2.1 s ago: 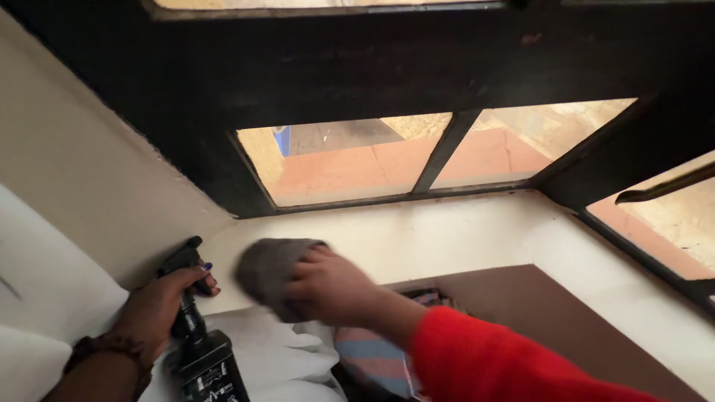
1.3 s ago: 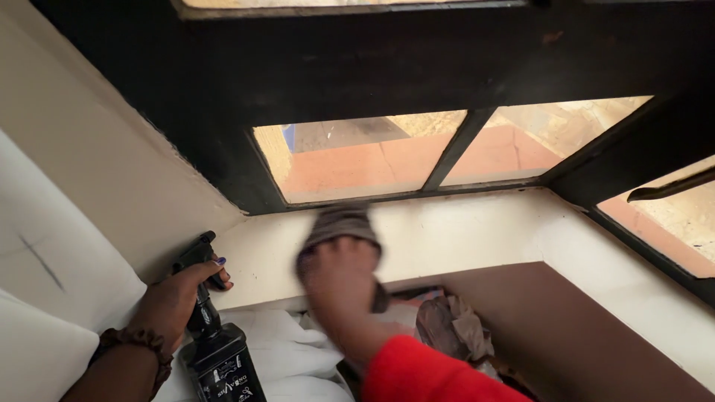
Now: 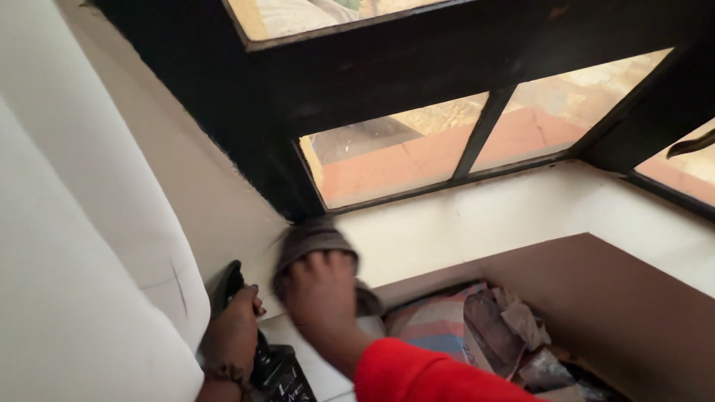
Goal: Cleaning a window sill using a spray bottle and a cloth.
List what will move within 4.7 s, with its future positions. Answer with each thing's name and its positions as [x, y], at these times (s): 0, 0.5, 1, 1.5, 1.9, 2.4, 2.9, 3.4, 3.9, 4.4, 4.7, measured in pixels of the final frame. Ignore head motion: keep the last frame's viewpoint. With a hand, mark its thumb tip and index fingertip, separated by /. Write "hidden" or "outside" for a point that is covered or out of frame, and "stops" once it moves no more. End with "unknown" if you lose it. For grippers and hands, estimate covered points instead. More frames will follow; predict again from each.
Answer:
black spray bottle: [264, 355] [254, 372] [365, 319] [393, 318] [419, 333] [302, 351] outside outside outside outside outside
dark grey cloth: [316, 255] [308, 287] [520, 216] [478, 231] [544, 306] [436, 320] [170, 333] [138, 322] [114, 326] outside [147, 311]
left hand: [254, 288]/[257, 306] [249, 312]/[246, 310] [373, 241]/[374, 243] [411, 244]/[412, 254] [440, 257]/[440, 266] [336, 264]/[336, 285] [49, 301]/[60, 324] outside outside outside outside
right hand: [287, 283]/[299, 274] [332, 313]/[312, 308] [521, 241]/[517, 222] [479, 260]/[470, 241] [529, 325]/[532, 310] [435, 351]/[435, 332] [154, 361]/[161, 341] [136, 358]/[141, 334] [92, 353]/[110, 346] outside [137, 326]/[152, 306]

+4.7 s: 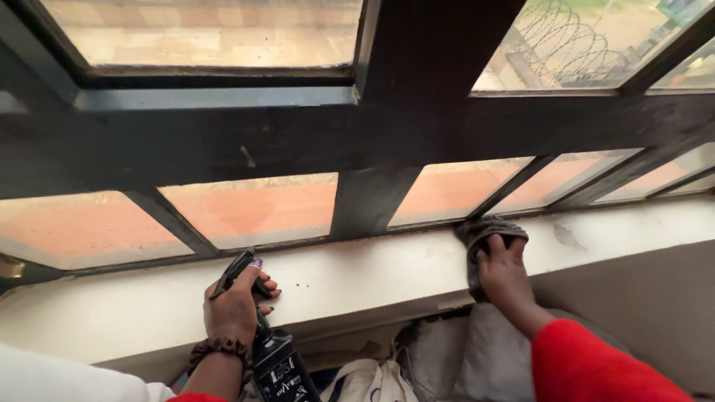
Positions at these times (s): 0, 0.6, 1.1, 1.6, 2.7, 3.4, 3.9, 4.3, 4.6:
black spray bottle: [269, 344] [273, 344] [280, 348] [285, 349] [429, 326] [435, 317] stops
dark grey cloth: [489, 242] [296, 268] [521, 242] [383, 263] [460, 249] [578, 230] [448, 254] [558, 237] [491, 243]
left hand: [258, 263]/[267, 278] [253, 262]/[260, 270] [259, 265]/[267, 277] [265, 262]/[270, 277] [417, 247]/[421, 254] [423, 245]/[428, 254] [421, 238]/[422, 248] [424, 242]/[427, 251] [423, 246]/[425, 255]
right hand: [481, 253]/[489, 239] [296, 292]/[287, 276] [502, 257]/[506, 246] [368, 288]/[372, 272] [453, 277]/[449, 258] [555, 243]/[562, 241] [454, 276]/[450, 259] [539, 255]/[552, 248] [466, 262]/[477, 246]

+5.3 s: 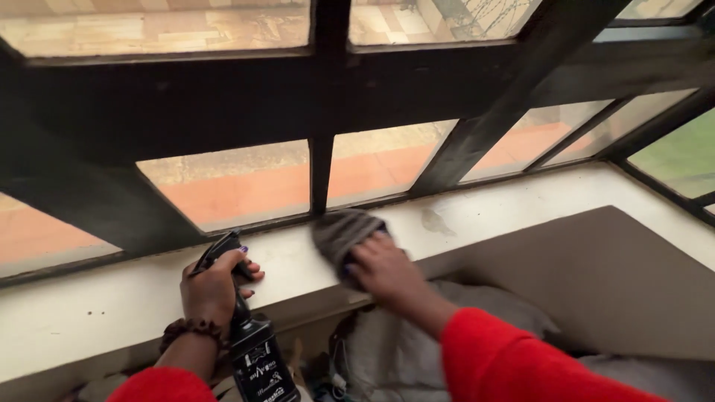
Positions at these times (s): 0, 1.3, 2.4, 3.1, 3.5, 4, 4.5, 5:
black spray bottle: [251, 333] [432, 278] [442, 276] [448, 278] [443, 273] stops
dark grey cloth: [346, 239] [521, 199] [535, 195] [455, 215] [498, 197] [579, 182] [453, 216] [572, 185]
left hand: [240, 250]/[248, 256] [424, 213]/[428, 221] [427, 210]/[430, 218] [429, 210]/[427, 222] [425, 210]/[426, 216] [431, 212]/[433, 221] [428, 209]/[423, 217] [429, 207]/[431, 212]
right hand: [351, 271]/[352, 250] [520, 213]/[522, 207] [533, 208]/[536, 202] [450, 235]/[450, 221] [502, 216]/[502, 208] [565, 195]/[575, 189] [448, 241]/[451, 230] [566, 195]/[567, 198]

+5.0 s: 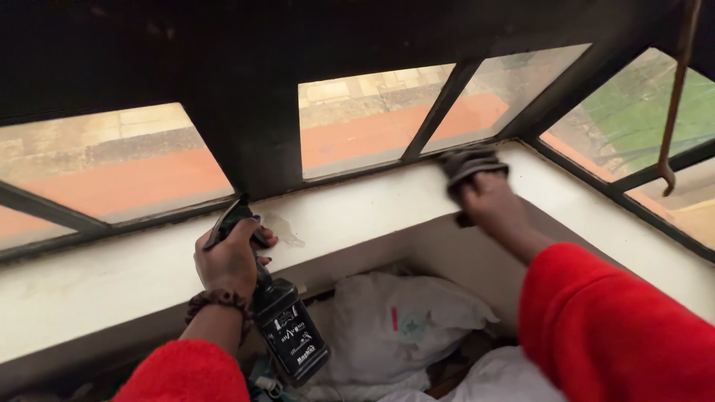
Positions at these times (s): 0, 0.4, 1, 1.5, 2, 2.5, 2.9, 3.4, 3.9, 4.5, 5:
dark grey cloth: [473, 174] [465, 175] [380, 201] [467, 167] [305, 229] [511, 164] [378, 189] [350, 225] [464, 168] [305, 228] [468, 168]
left hand: [253, 219]/[262, 224] [250, 217]/[260, 223] [251, 217]/[260, 222] [253, 213]/[262, 219] [245, 217]/[247, 228] [247, 214]/[255, 221] [247, 216]/[256, 223] [246, 215]/[254, 222] [247, 213]/[255, 220] [251, 215]/[252, 229] [245, 210]/[254, 218]
right hand: [464, 187]/[470, 190] [443, 188]/[456, 185] [400, 233]/[387, 216] [446, 179]/[459, 176] [323, 261]/[318, 245] [490, 176]/[504, 173] [358, 211]/[370, 205] [368, 256]/[365, 242] [444, 178]/[451, 178] [317, 255]/[313, 236] [454, 157]/[463, 166]

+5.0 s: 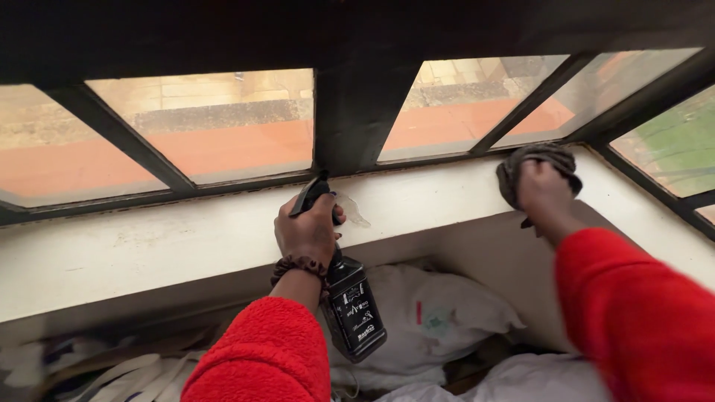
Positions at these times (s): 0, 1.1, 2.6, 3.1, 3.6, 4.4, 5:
black spray bottle: [344, 276] [345, 274] [346, 272] [212, 301] [184, 306] [185, 302] [178, 302]
dark grey cloth: [536, 173] [539, 182] [412, 186] [425, 206] [378, 186] [389, 194] [226, 224]
left hand: [330, 192]/[335, 201] [331, 192]/[334, 199] [334, 187]/[342, 201] [201, 208]/[211, 216] [169, 222]/[178, 228] [158, 215]/[171, 222] [157, 217]/[171, 227]
right hand: [524, 160]/[529, 170] [540, 165]/[536, 176] [389, 202]/[407, 201] [437, 232]/[435, 221] [361, 209]/[369, 204] [371, 212]/[383, 211] [213, 260]/[213, 245]

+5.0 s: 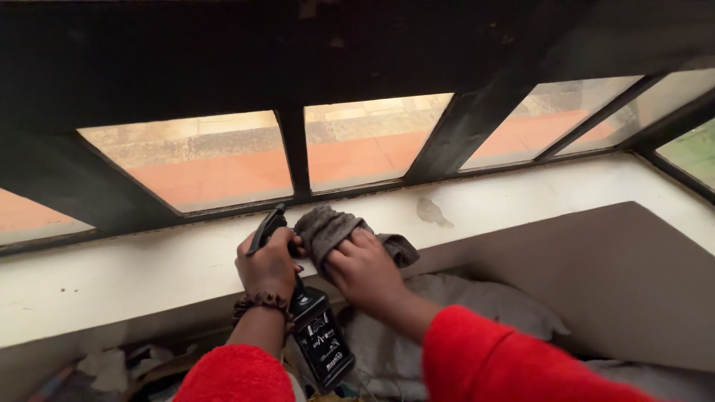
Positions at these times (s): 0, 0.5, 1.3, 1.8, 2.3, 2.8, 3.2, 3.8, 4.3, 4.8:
black spray bottle: [308, 305] [309, 303] [228, 335] [203, 336] stops
dark grey cloth: [338, 237] [433, 214] [416, 220] [277, 243] [385, 222] [288, 238] [287, 260] [319, 229] [302, 252] [344, 221]
left hand: [288, 231]/[296, 239] [287, 228]/[296, 235] [244, 245]/[249, 253] [180, 252]/[188, 257] [182, 257]/[189, 259] [183, 255]/[194, 258] stops
right hand: [329, 269]/[328, 255] [418, 234]/[423, 232] [416, 241]/[417, 235] [248, 267]/[266, 263] [380, 244]/[381, 234] [257, 255]/[274, 249] [305, 293]/[295, 279] [295, 245]/[306, 244] [308, 287]/[308, 277] [321, 232]/[337, 231]

